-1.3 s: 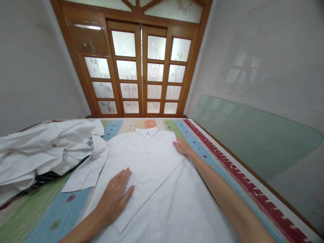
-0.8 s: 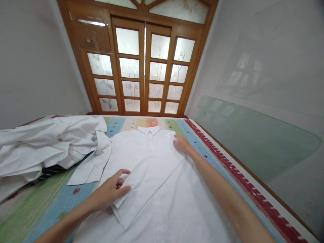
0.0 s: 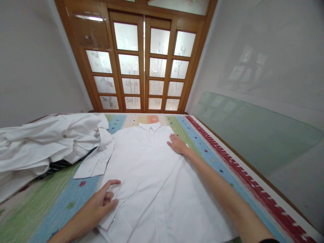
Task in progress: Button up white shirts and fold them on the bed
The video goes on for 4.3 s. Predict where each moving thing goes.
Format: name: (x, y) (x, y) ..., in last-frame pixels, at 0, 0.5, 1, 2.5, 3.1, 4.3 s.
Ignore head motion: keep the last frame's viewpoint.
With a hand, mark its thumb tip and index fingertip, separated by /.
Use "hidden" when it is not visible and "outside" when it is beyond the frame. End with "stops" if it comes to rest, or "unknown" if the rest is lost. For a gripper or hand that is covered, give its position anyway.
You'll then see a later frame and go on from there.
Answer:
left hand: (120, 199)/(120, 185) (120, 196)/(121, 184) (121, 195)/(121, 184) (123, 190)/(123, 181) (122, 180)/(122, 178) (122, 134)/(117, 132)
right hand: (167, 142)/(169, 137) (171, 139)/(173, 134) (183, 133)/(181, 133) (168, 140)/(164, 136) (166, 134)/(161, 133) (180, 127)/(180, 126)

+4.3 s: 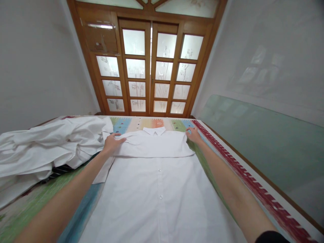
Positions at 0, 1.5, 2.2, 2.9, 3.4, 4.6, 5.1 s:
white button-up shirt: (159, 178) (159, 179) (160, 178) (160, 179) (160, 179) (157, 171) (158, 171)
left hand: (125, 139)/(120, 136) (149, 123)/(146, 119) (148, 131)/(145, 129) (136, 138)/(137, 136) (131, 140)/(133, 138) (192, 154)/(193, 153) (194, 155)/(193, 152)
right hand: (186, 133)/(186, 131) (180, 153)/(177, 138) (192, 146)/(195, 144) (192, 147)/(190, 146) (196, 148)/(192, 147) (187, 134)/(184, 134) (186, 134)/(185, 134)

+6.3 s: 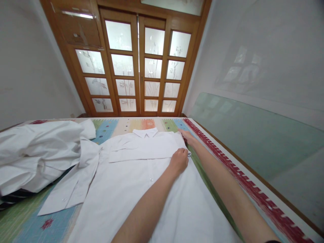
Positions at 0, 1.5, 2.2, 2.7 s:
left hand: (185, 157)/(188, 156) (122, 142)/(111, 142) (114, 142)/(109, 143) (115, 143)/(110, 144)

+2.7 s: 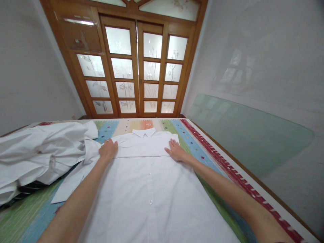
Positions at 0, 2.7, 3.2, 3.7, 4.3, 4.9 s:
white button-up shirt: (150, 178) (146, 194) (149, 189) (151, 186) (150, 185) (150, 182)
left hand: (116, 142)/(111, 143) (80, 147)/(82, 147) (111, 159)/(115, 154) (105, 160)/(108, 156) (105, 149)/(106, 152) (121, 148)/(119, 144)
right hand: (165, 149)/(168, 142) (74, 80)/(78, 88) (176, 108)/(172, 115) unknown

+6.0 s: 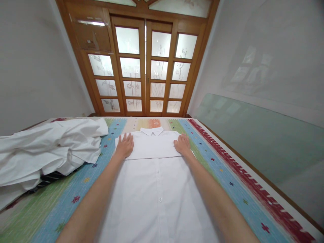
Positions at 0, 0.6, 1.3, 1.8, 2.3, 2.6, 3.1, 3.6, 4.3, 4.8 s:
left hand: (133, 143)/(133, 137) (136, 144)/(134, 138) (136, 144)/(134, 139) (136, 143)/(134, 139) (128, 138)/(127, 139) (125, 137)/(124, 138) (130, 140)/(131, 136) unknown
right hand: (175, 141)/(179, 136) (172, 141)/(173, 137) (172, 142)/(173, 137) (179, 140)/(180, 142) (179, 140)/(180, 143) (181, 137)/(181, 138) (174, 141)/(174, 137) (172, 140)/(178, 135) (176, 138)/(183, 136) (177, 138)/(184, 137)

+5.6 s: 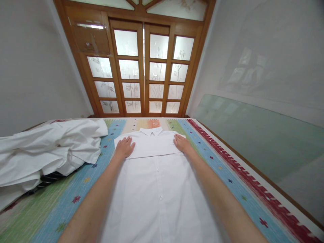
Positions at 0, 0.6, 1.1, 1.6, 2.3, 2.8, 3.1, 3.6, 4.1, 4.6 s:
white button-up shirt: (158, 176) (158, 176) (159, 179) (158, 181) (158, 187) (160, 192) (160, 196) (160, 201) (160, 200) (160, 197)
left hand: (134, 144)/(132, 139) (134, 143)/(131, 140) (136, 151)/(134, 143) (135, 156)/(134, 147) (152, 199)/(156, 177) outside/(164, 217) outside outside outside outside
right hand: (174, 140)/(174, 136) (174, 140)/(177, 135) (171, 146)/(171, 140) (174, 158)/(173, 148) (164, 195)/(157, 176) outside/(159, 213) outside/(163, 238) outside outside outside

